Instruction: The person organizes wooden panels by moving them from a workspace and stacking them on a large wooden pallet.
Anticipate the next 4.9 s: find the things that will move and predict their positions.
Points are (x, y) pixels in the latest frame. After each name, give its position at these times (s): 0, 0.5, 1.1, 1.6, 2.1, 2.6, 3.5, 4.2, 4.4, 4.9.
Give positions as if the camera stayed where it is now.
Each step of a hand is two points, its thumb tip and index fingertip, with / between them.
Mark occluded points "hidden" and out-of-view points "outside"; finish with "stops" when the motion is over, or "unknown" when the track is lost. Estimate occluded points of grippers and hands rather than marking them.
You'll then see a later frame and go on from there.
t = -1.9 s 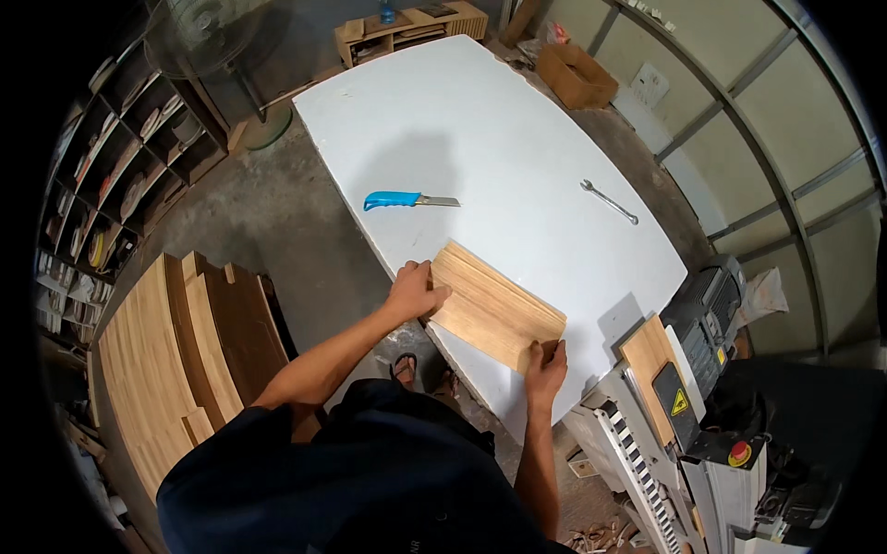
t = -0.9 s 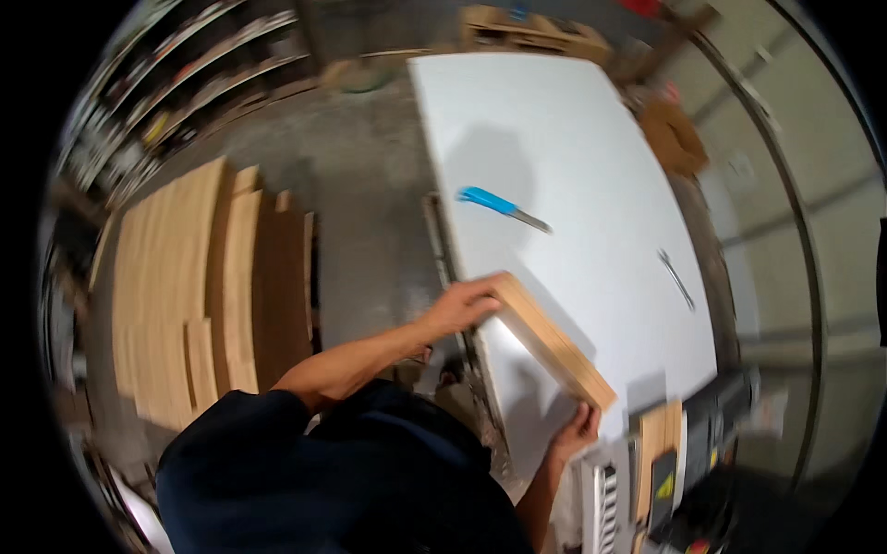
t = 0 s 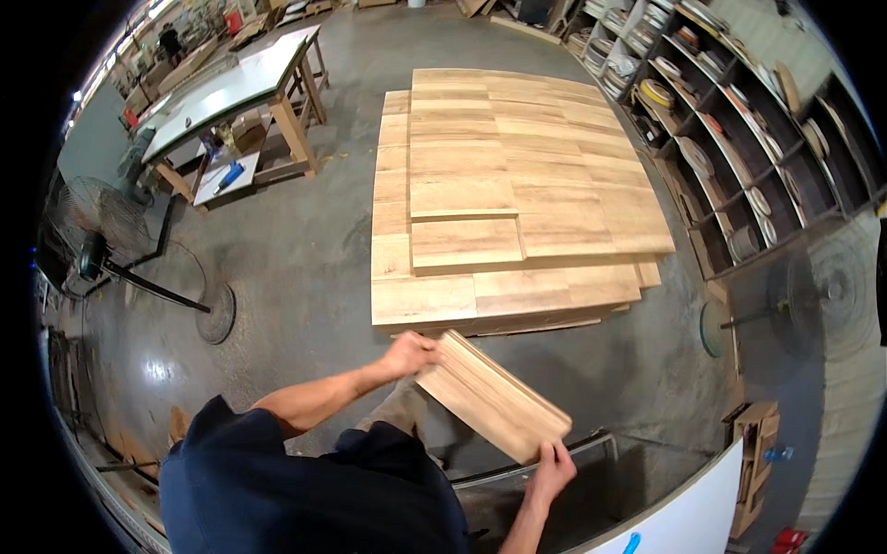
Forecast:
stack of wooden panels: (492, 397) (445, 270) (459, 260) (461, 262) (461, 259) (454, 254) hidden hidden hidden hidden
left hand: (443, 360)/(442, 355) (391, 264)/(390, 268) (411, 251)/(403, 258) (409, 257)/(408, 263) (408, 251)/(404, 253) (401, 247)/(383, 239) (566, 495)/(572, 491) outside outside outside
right hand: (546, 444)/(551, 435) (498, 265)/(503, 267) (505, 279)/(501, 281) (504, 276)/(500, 278) (495, 273)/(490, 275) (499, 289)/(491, 288) outside outside outside outside

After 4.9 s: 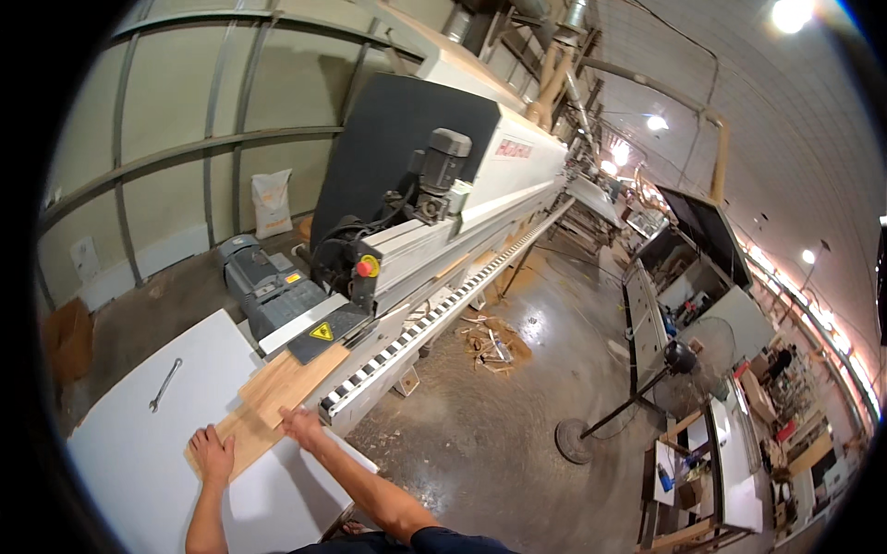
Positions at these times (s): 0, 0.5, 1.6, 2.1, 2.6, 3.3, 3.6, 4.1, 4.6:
stack of wooden panels: (233, 443) (209, 461) (258, 461) (254, 469) (256, 465) (253, 469) (251, 468) (255, 463) (248, 466)
light wooden panel: (291, 379) (252, 429) (226, 457) hidden hidden hidden hidden hidden hidden
light wooden panel: hidden hidden hidden (327, 338) (303, 357) (239, 461) (243, 466) hidden hidden
left hand: (231, 442)/(214, 429) (232, 473)/(233, 467) (234, 497)/(231, 499) (253, 479)/(220, 462) (254, 458)/(229, 446) (218, 496)/(215, 485) (211, 494)/(207, 489) (227, 488)/(226, 491) (228, 513)/(204, 500)
right hand: (282, 407)/(286, 414) (260, 482)/(261, 486) (305, 434)/(309, 432) (266, 461)/(261, 426) (307, 378)/(303, 392) (304, 432)/(311, 437) (302, 434)/(306, 434) (291, 432)/(296, 432) (299, 443)/(290, 423)

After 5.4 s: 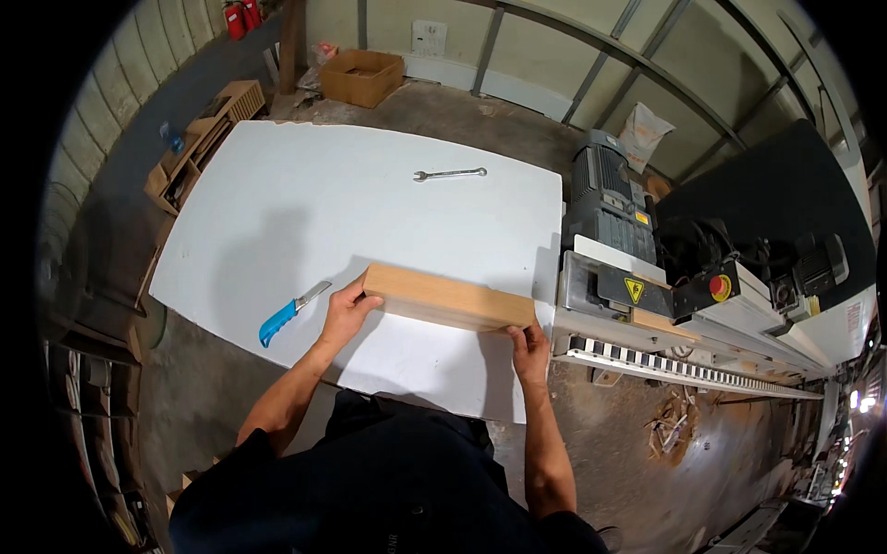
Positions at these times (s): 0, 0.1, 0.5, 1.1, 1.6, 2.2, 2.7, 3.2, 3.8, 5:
stack of wooden panels: (449, 298) (447, 301) (438, 320) (436, 316) (397, 308) (436, 316) (443, 304) (438, 314) (436, 314) (411, 353)
light wooden panel: hidden hidden (620, 295) (599, 284) (514, 297) (434, 316) hidden hidden hidden hidden
left hand: (378, 302)/(376, 272) (376, 303)/(375, 272) (377, 297)/(376, 293) (382, 287)/(369, 274) (460, 309)/(457, 283) (374, 294)/(370, 278) (386, 310)/(380, 293) (381, 332)/(354, 290) (378, 333)/(354, 295) (382, 383)/(350, 346)
right hand: (511, 326)/(523, 306) (510, 327)/(523, 306) (504, 320)/(504, 319) (561, 290)/(545, 292) (470, 327)/(464, 322) (514, 339)/(517, 341) (506, 327)/(511, 325) (504, 341)/(516, 314) (504, 342)/(512, 319) (507, 314)/(513, 305)

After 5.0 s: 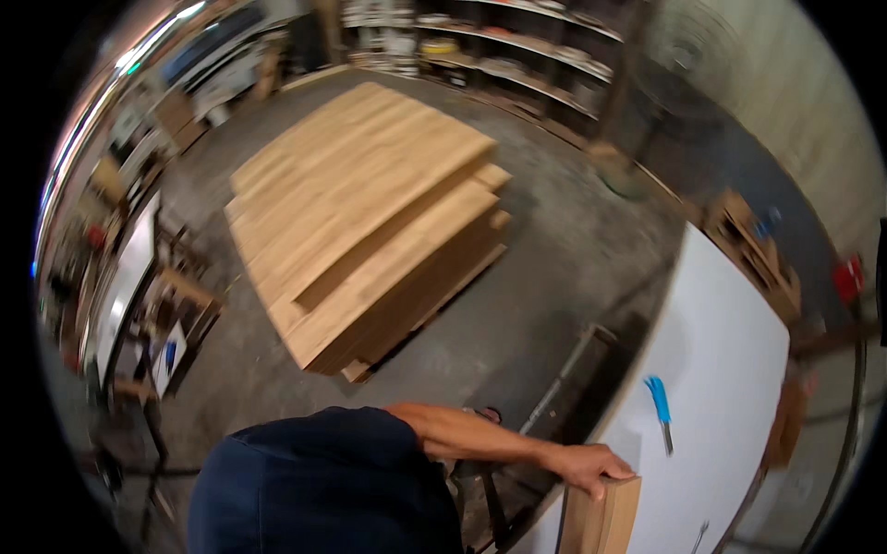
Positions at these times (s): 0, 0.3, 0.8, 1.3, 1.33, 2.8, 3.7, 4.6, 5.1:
stack of wooden panels: (599, 518) (507, 474) (335, 406) (232, 342) (229, 339) (195, 234) (229, 155) (332, 99) (345, 101)
left hand: (595, 499)/(635, 477) (482, 457)/(500, 422) (296, 399)/(301, 381) (209, 356)/(213, 348) (207, 355)/(211, 347) (192, 230)/(199, 229) (227, 149)/(232, 148) (350, 88)/(354, 91) (364, 93)/(368, 99)
right hand: outside (580, 539)/(579, 541) (392, 419)/(407, 412) (259, 322)/(266, 313) (255, 318)/(262, 309) (208, 244)/(216, 242) (238, 163)/(242, 165) (316, 121)/(315, 125) (318, 121)/(318, 124)

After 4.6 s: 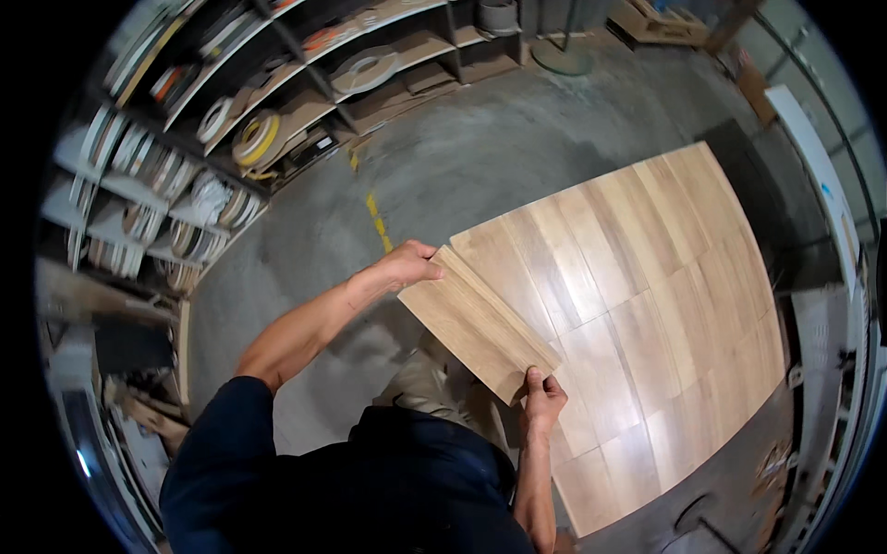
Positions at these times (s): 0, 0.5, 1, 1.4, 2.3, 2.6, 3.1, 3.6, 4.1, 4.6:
stack of wooden panels: (478, 323) (496, 294) (500, 294) (503, 296) (506, 294) (500, 296) (512, 284) hidden hidden hidden
left hand: (442, 274)/(446, 268) (478, 248)/(485, 246) (480, 246)/(488, 242) (478, 241)/(484, 238) (481, 238)/(489, 237) (483, 237)/(489, 237) (511, 213)/(516, 205) outside (611, 25)/(627, 52) (546, 90)/(540, 92)
right hand: (533, 369)/(529, 373) (529, 364)/(526, 365) (527, 362)/(525, 363) (525, 360)/(521, 364) (491, 300)/(534, 298) (494, 328)/(542, 332) (543, 390)/(569, 399) (532, 206)/(558, 208) (580, 197)/(591, 210) (683, 176)/(684, 190)

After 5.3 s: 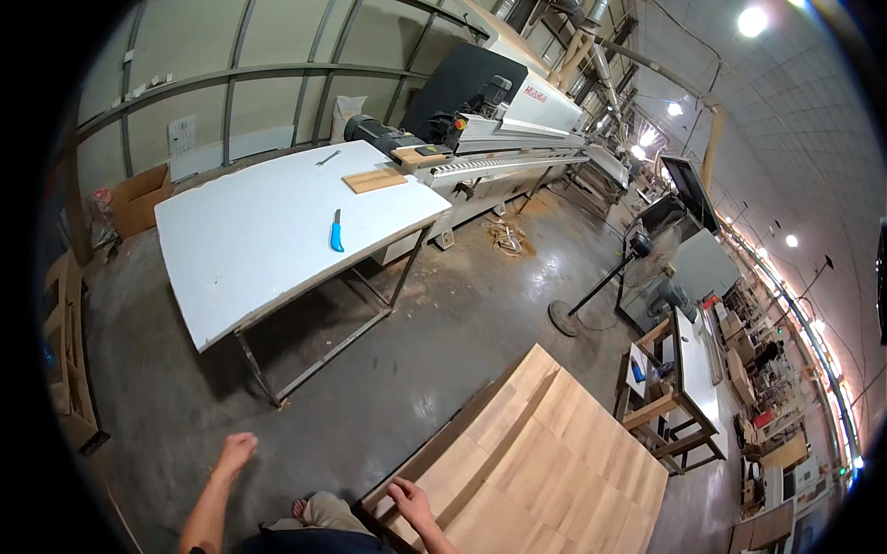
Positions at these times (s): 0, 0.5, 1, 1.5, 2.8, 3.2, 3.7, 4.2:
light wooden panel: (374, 180) (374, 180) (374, 180) (370, 189) (381, 205) stops
light wooden panel: (419, 157) (419, 157) (419, 157) (419, 157) (386, 176) (382, 185) stops
left hand: (254, 442)/(255, 451) (343, 298)/(340, 292) (376, 230)/(368, 220) (362, 209)/(356, 193) (358, 194)/(358, 197) (354, 219)/(343, 203) (354, 218)/(346, 205) (361, 226)/(351, 213)
right hand: (391, 487)/(394, 481) (413, 420)/(415, 419) (454, 357)/(454, 360) (451, 305)/(454, 312) (431, 216)/(432, 215) (411, 211)/(410, 199) stops

